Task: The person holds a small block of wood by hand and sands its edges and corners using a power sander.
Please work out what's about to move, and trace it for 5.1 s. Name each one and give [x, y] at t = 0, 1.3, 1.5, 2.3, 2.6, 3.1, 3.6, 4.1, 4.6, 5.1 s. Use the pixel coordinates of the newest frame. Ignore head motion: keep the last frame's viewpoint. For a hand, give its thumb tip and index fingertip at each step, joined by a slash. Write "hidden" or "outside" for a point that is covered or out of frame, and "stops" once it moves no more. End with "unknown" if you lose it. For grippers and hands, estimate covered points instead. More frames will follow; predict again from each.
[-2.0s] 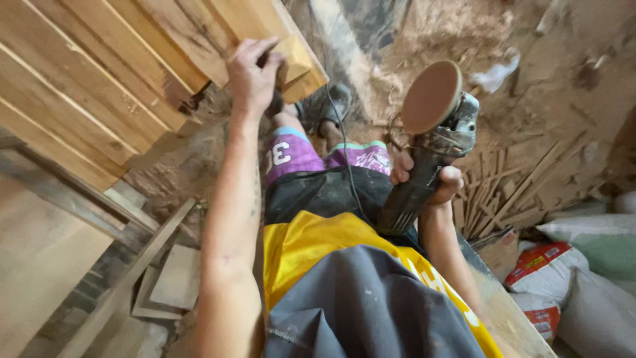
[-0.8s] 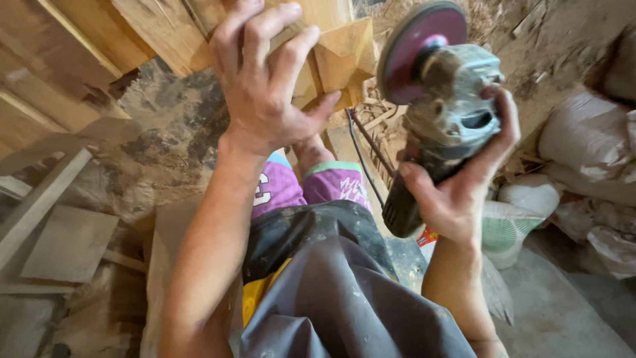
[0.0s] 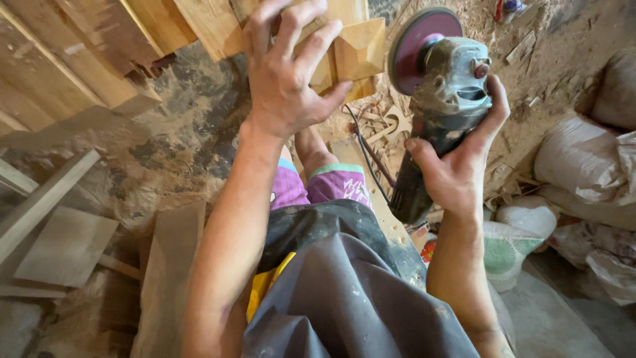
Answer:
angle grinder with sanding disc: [442, 109] [443, 157] [451, 158] [406, 126] [426, 131] [418, 130] [424, 136] [410, 131] [413, 131] [424, 128]
pyramid-shaped wood block: [359, 50] [333, 63] [337, 56] [335, 85] [341, 83] [339, 82] [331, 69] [342, 87] [342, 84] [336, 83]
left hand: [336, 82]/[331, 33] [301, 70]/[295, 6] [343, 89]/[296, 49] [328, 108]/[316, 72] [333, 108]/[315, 73] [324, 111]/[315, 74] [341, 101]/[302, 71] [326, 108]/[328, 74] [324, 106]/[323, 71] [311, 97]/[324, 57]
right hand: [414, 140]/[491, 79] [419, 175]/[481, 133] [420, 177]/[484, 136] [391, 149]/[448, 89] [401, 151]/[460, 95] [403, 150]/[462, 95] [403, 157]/[459, 105] [393, 153]/[452, 98] [393, 153]/[452, 99] [403, 147]/[460, 100]

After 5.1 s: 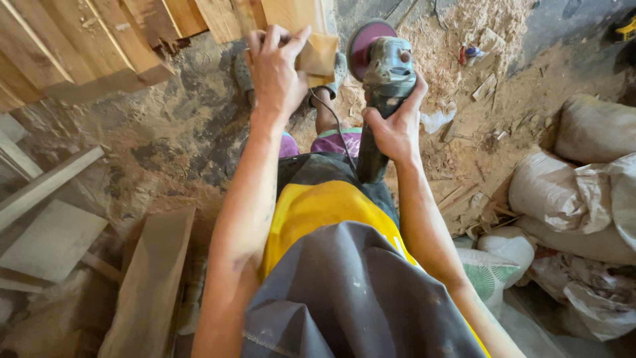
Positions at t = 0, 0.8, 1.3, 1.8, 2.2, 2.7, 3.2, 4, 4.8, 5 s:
angle grinder with sanding disc: [386, 94] [373, 92] [378, 97] [379, 95] [380, 92] [367, 98] [387, 97] [365, 90] [380, 87] [389, 90]
pyramid-shaped wood block: [318, 55] [321, 55] [321, 55] [322, 54] [324, 53] [318, 54] [307, 39] [317, 54] [320, 53] [320, 48]
left hand: [298, 68]/[310, 30] [314, 71]/[304, 40] [311, 74]/[306, 40] [315, 73]/[307, 39] [316, 75]/[309, 39] [311, 69]/[308, 36] [304, 54]/[274, 4] [306, 69]/[306, 39] [307, 69]/[309, 43] [310, 74]/[309, 27]
right hand: [369, 110]/[412, 71] [358, 111]/[402, 64] [363, 111]/[406, 66] [363, 106]/[404, 66] [367, 105]/[408, 68] [353, 110]/[397, 68] [371, 107]/[415, 73] [352, 105]/[393, 60] [366, 100]/[406, 67] [377, 104]/[407, 75]

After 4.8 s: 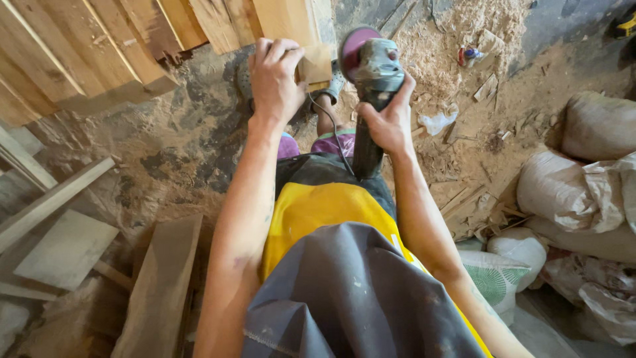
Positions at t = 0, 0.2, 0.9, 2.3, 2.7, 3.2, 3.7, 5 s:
angle grinder with sanding disc: [376, 93] [385, 96] [381, 108] [372, 130] [383, 123] [371, 123] [373, 121] [371, 115]
pyramid-shaped wood block: [315, 64] [314, 59] [304, 57] [308, 67] [292, 75] [312, 72] [316, 74] [310, 60]
left hand: [303, 80]/[304, 55] [307, 85]/[302, 40] [295, 85]/[296, 53] [300, 88]/[298, 56] [302, 89]/[266, 54] [305, 93]/[301, 59] [306, 88]/[305, 61] [304, 86]/[292, 52]
right hand: [363, 107]/[400, 72] [373, 110]/[402, 80] [385, 106]/[366, 104] [372, 120]/[357, 126] [386, 112]/[372, 109] [374, 113]/[358, 117] [377, 110]/[362, 108] [374, 105]/[355, 115]

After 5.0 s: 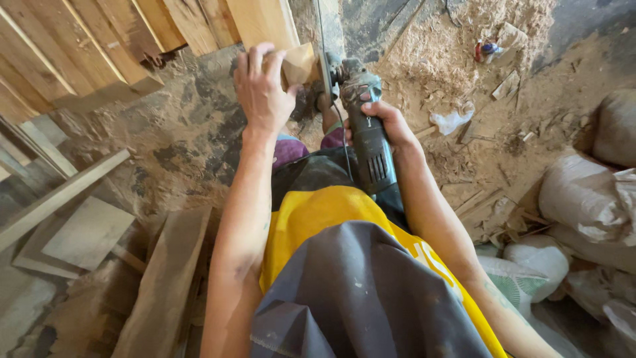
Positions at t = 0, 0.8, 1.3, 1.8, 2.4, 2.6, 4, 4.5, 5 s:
angle grinder with sanding disc: [364, 117] [363, 116] [366, 122] [356, 92] [354, 91] [366, 89] [368, 117] [367, 120] [361, 120]
left hand: [296, 89]/[281, 56] [294, 88]/[291, 61] [300, 92]/[291, 61] [304, 95]/[294, 64] [304, 95]/[296, 64] [303, 95]/[295, 67] [305, 88]/[288, 69] [297, 97]/[292, 58] [296, 87]/[293, 58]
right hand: [366, 107]/[348, 118] [364, 100]/[353, 101] [363, 113]/[360, 102] [343, 107]/[377, 73] [343, 104]/[379, 70] [353, 102]/[388, 77] [369, 104]/[361, 103] [373, 110]/[363, 102] [364, 106]/[354, 100]

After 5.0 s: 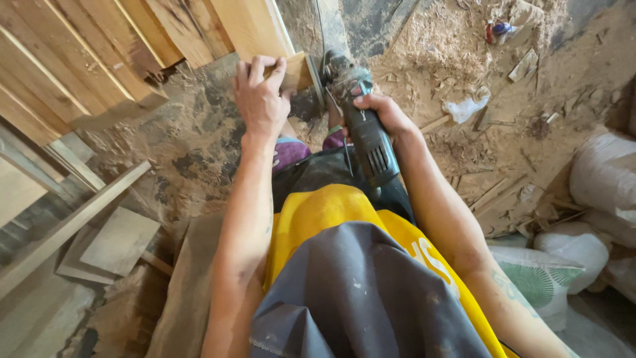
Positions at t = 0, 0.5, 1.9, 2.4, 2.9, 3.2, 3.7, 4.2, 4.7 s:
angle grinder with sanding disc: [360, 115] [356, 107] [411, 76] [359, 114] [346, 132] [354, 121] [409, 103] [390, 9] outside
left hand: [291, 89]/[284, 61] [287, 87]/[284, 61] outside outside outside outside outside [271, 1]/outside [272, 1]/outside
right hand: [361, 101]/[352, 96] [355, 95]/[341, 105] [430, 68]/[408, 47] [370, 113]/[357, 93] [356, 147]/[339, 118] [361, 150]/[348, 108] [417, 128]/[394, 91] [365, 45]/outside [322, 37]/outside

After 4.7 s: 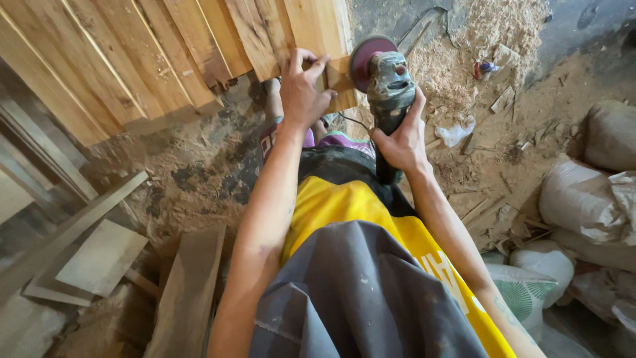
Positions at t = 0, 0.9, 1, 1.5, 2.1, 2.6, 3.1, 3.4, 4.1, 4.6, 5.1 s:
angle grinder with sanding disc: [389, 101] [380, 106] [379, 108] [380, 108] [407, 109] [387, 105] [378, 103] [388, 106] [383, 105] [404, 111] [400, 112]
darker pyramid-shaped wood block: [339, 74] [347, 80] [346, 81] [354, 83] [350, 82] [351, 88] [348, 90] [352, 86] [357, 83] [362, 86] [353, 82]
left hand: [334, 94]/[328, 58] [329, 94]/[327, 58] [328, 94]/[326, 58] [328, 95]/[326, 58] [327, 88]/[305, 52] [327, 92]/[323, 64] [324, 91]/[323, 66] [327, 94]/[323, 66] [328, 93]/[324, 67] [317, 80]/[325, 49] [333, 94]/[312, 69]
right hand: [376, 127]/[416, 82] [371, 131]/[409, 85] [369, 131]/[407, 84] [370, 130]/[408, 83] [392, 128]/[434, 90] [375, 126]/[414, 79] [370, 129]/[404, 79] [377, 127]/[413, 80] [373, 131]/[408, 83] [390, 132]/[431, 92] [387, 133]/[422, 98]

